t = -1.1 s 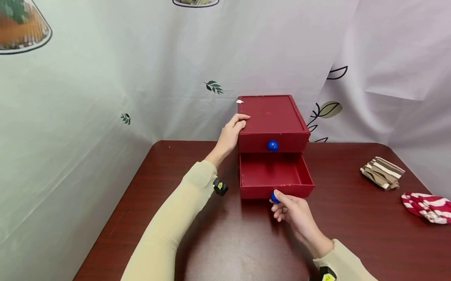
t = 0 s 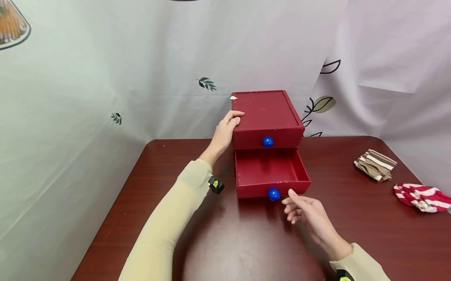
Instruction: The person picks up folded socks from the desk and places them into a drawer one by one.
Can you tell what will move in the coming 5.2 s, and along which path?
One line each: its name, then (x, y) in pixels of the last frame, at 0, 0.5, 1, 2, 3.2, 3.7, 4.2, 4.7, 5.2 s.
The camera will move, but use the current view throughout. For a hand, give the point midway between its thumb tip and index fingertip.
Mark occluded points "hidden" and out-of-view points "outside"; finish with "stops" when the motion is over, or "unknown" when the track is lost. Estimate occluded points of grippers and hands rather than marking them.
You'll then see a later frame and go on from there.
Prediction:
brown striped folded socks: (376, 165) (376, 165) (376, 165) (376, 165) (376, 165) (375, 165) (368, 166) (360, 169) (350, 172)
right hand: (284, 199) (303, 200) (332, 191) (378, 169) (391, 170) (386, 167) (376, 164) (368, 168) (356, 169)

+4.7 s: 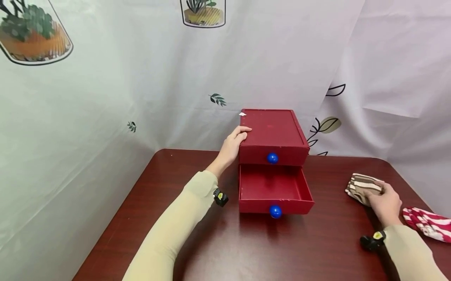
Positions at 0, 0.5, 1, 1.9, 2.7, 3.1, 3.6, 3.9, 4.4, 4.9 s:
brown striped folded socks: (364, 189) (354, 191) (343, 184) (299, 182) (277, 183) stops
right hand: (373, 188) (360, 189) (351, 180) (306, 177) (281, 179) (282, 179) (280, 189) (273, 220) (268, 217) (265, 205)

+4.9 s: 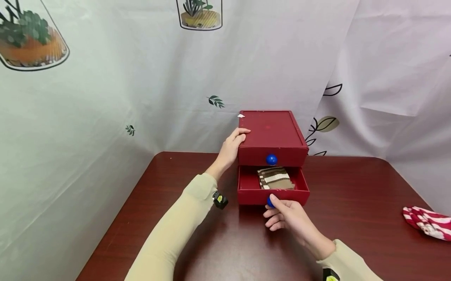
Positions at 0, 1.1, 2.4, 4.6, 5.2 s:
red drawer with blue knob: (272, 191) (269, 179) (270, 174) stops
red and white striped socks: (428, 222) (428, 222) (428, 222) hidden (396, 213)
right hand: (266, 205) (265, 185) (287, 184) unknown

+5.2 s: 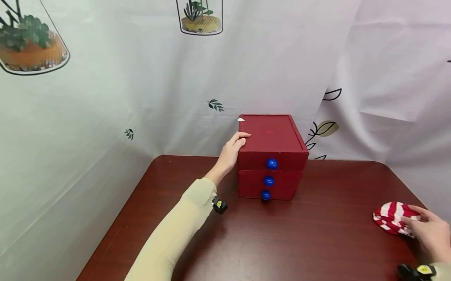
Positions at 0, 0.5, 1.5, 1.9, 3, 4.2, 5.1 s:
red and white striped socks: (396, 218) (386, 215) (352, 211) stops
red drawer with blue knob: (267, 193) (267, 193) (267, 193) (267, 193) (268, 192) (269, 198) (270, 210)
right hand: (414, 215) (399, 210) (360, 205) (345, 199) (267, 196) (268, 203) (272, 228)

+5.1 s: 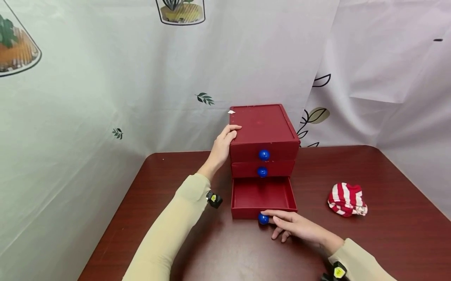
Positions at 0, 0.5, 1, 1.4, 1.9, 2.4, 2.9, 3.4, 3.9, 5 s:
red and white striped socks: (347, 200) (347, 200) (347, 200) (347, 200) (343, 199) (329, 188) (280, 193) (265, 202) stops
red drawer with blue knob: (263, 201) (264, 205) (266, 206) (266, 206) (266, 206) (266, 206) (266, 206) (266, 206) (267, 207) (262, 188)
right hand: (266, 219) (268, 227) (301, 217) (346, 181) (344, 190) (328, 177) (284, 182) (268, 192) (272, 231) (256, 194)

